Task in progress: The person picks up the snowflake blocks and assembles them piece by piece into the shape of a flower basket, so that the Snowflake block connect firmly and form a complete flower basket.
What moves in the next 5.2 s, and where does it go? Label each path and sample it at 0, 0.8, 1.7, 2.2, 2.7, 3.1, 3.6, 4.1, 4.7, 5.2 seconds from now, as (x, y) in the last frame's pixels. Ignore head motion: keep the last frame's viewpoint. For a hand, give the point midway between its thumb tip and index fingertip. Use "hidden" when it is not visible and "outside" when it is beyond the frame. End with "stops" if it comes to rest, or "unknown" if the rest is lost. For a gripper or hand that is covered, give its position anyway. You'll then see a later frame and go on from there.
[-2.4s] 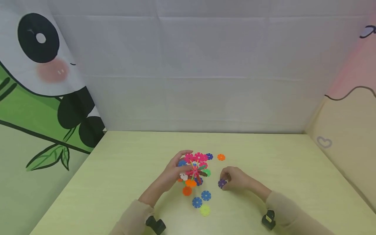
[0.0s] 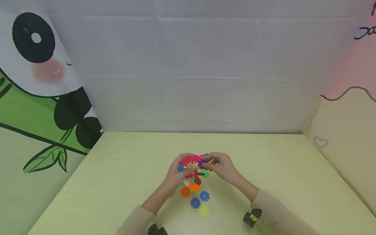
multicolored snowflake block basket: (192, 172) (185, 171) (194, 168) (197, 167) (195, 165) (199, 178) (183, 172) (184, 172) (197, 171) (199, 170)
purple snowflake block: (201, 163) (195, 163) (203, 157) (201, 156) (201, 153) (198, 165) (181, 160) (183, 160) (194, 158) (195, 159)
light green snowflake block: (205, 173) (204, 172) (210, 166) (208, 163) (207, 160) (206, 167) (191, 162) (193, 163) (204, 160) (205, 160)
light blue snowflake block: (204, 196) (204, 196) (204, 196) (204, 196) (204, 196) (204, 196) (204, 196) (209, 193) (213, 167) (212, 168)
left hand: (188, 161) (181, 161) (188, 156) (189, 157) (190, 156) (192, 164) (176, 161) (177, 161) (190, 162) (191, 162)
right hand: (197, 162) (198, 173) (206, 163) (204, 161) (203, 158) (200, 165) (197, 190) (202, 193) (206, 165) (205, 165)

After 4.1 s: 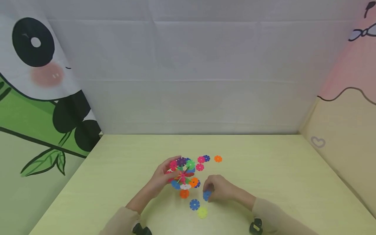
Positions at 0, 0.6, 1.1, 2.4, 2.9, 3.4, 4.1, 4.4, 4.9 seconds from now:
multicolored snowflake block basket: (183, 174) (195, 172) (197, 172) (201, 175) (202, 174) (198, 170) (200, 178) (203, 172) (201, 170)
purple snowflake block: (182, 162) (192, 160) (194, 161) hidden hidden (202, 172) (204, 187) (205, 183) (198, 183)
light green snowflake block: (191, 164) (202, 162) (204, 162) (205, 161) (209, 161) (210, 168) hidden hidden hidden
light blue snowflake block: (207, 195) (211, 169) (210, 169) (211, 167) (213, 168) hidden hidden hidden hidden
left hand: (176, 163) (188, 164) (190, 164) (194, 167) (188, 165) (193, 170) (193, 172) (194, 164) (195, 165)
right hand: (200, 195) (205, 166) (204, 167) (203, 164) (206, 164) (205, 168) (201, 172) (203, 170) (204, 171)

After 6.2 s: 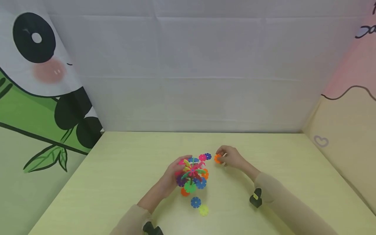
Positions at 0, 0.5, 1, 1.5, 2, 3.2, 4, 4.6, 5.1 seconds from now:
multicolored snowflake block basket: (192, 175) (195, 175) (192, 173) (190, 164) (192, 167) (181, 167) (188, 165) (191, 165) (191, 164)
orange snowflake block: (218, 159) (203, 154) (202, 159) (201, 156) (202, 159) (191, 156) (196, 151) (201, 154) (202, 154)
left hand: (184, 160) (189, 159) (189, 160) (186, 156) (190, 157) (176, 157) (182, 153) (186, 154) (186, 154)
right hand: (211, 156) (197, 153) (195, 158) (197, 156) (198, 159) (197, 156) (201, 152) (202, 156) (200, 157)

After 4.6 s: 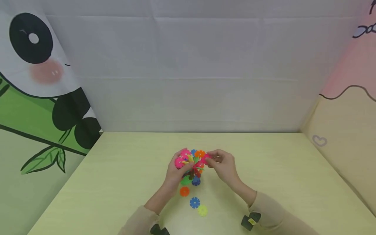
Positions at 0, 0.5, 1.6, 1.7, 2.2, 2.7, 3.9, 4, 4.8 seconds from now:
multicolored snowflake block basket: (190, 165) (190, 164) (186, 176) (186, 176) (189, 173) (191, 170) (195, 164) (195, 164) (180, 168)
orange snowflake block: (200, 154) (200, 154) (185, 164) (184, 164) (185, 161) (188, 157) (191, 155) (191, 154) (170, 161)
pink snowflake block: (206, 159) (205, 159) (194, 163) (193, 163) (195, 159) (197, 155) (200, 151) (200, 150) (176, 154)
dark blue snowflake block: hidden hidden (207, 157) (207, 157) (210, 159) (208, 161) (207, 154) (208, 153) (186, 154)
left hand: (185, 154) (185, 154) (180, 164) (179, 165) (180, 162) (183, 158) (188, 154) (187, 154) (173, 158)

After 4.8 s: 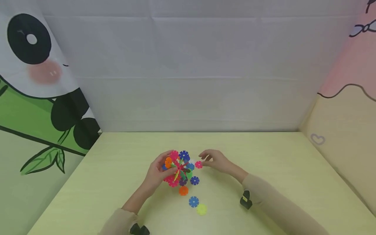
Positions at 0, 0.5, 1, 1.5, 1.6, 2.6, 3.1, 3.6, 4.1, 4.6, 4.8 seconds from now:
multicolored snowflake block basket: (178, 169) (175, 169) (182, 166) (190, 166) (191, 167) (191, 168) (193, 167) (196, 179) (182, 171) stops
orange snowflake block: (169, 163) (166, 162) (171, 159) (182, 161) (182, 161) (180, 164) (184, 163) (190, 186) (176, 176) stops
pink snowflake block: (174, 155) (171, 155) (177, 152) (187, 153) (187, 154) (185, 154) (188, 153) (189, 172) (173, 163) stops
dark blue snowflake block: (184, 155) (181, 155) (188, 152) (197, 152) (197, 153) (196, 153) (198, 152) (195, 164) (179, 156) stops
pink snowflake block: (199, 164) (199, 165) (205, 157) (205, 157) (204, 158) (203, 158) (204, 156) (203, 165) (187, 156) stops
left hand: (172, 159) (168, 159) (173, 155) (184, 156) (184, 157) (185, 159) (187, 158) (190, 168) (175, 160) stops
right hand: (195, 159) (194, 165) (199, 157) (199, 156) (199, 156) (198, 157) (199, 154) (199, 162) (195, 199) (194, 213) (197, 210)

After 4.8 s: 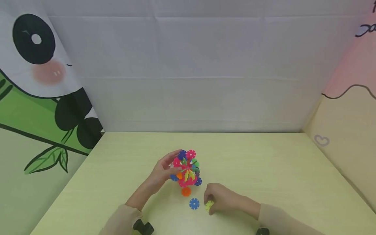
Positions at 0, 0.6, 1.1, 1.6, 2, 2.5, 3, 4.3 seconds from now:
multicolored snowflake block basket: (185, 169) (194, 169) (199, 172) (200, 174) (200, 169) (199, 168) (202, 176) (177, 177)
orange snowflake block: (180, 176) (187, 177) (194, 180) (197, 183) (197, 181) (197, 180) (202, 191) (177, 189)
pink snowflake block: (177, 163) (184, 163) (191, 165) (192, 168) (191, 166) (191, 165) hidden hidden
dark blue snowflake block: (182, 155) (190, 156) (196, 158) (197, 159) (195, 156) (195, 156) (193, 168) (165, 170)
pink snowflake block: (191, 155) (199, 155) (205, 157) (206, 158) (204, 154) (204, 153) (200, 162) (171, 164)
yellow snowflake block: (209, 206) (214, 160) (215, 159) (214, 160) (212, 156) (211, 155) (208, 162) (180, 162)
left hand: (177, 159) (184, 159) (191, 162) (193, 163) (193, 161) (192, 160) (192, 165) (168, 164)
right hand: (201, 208) (209, 157) (208, 157) (207, 158) (207, 155) (206, 154) (203, 160) (188, 168)

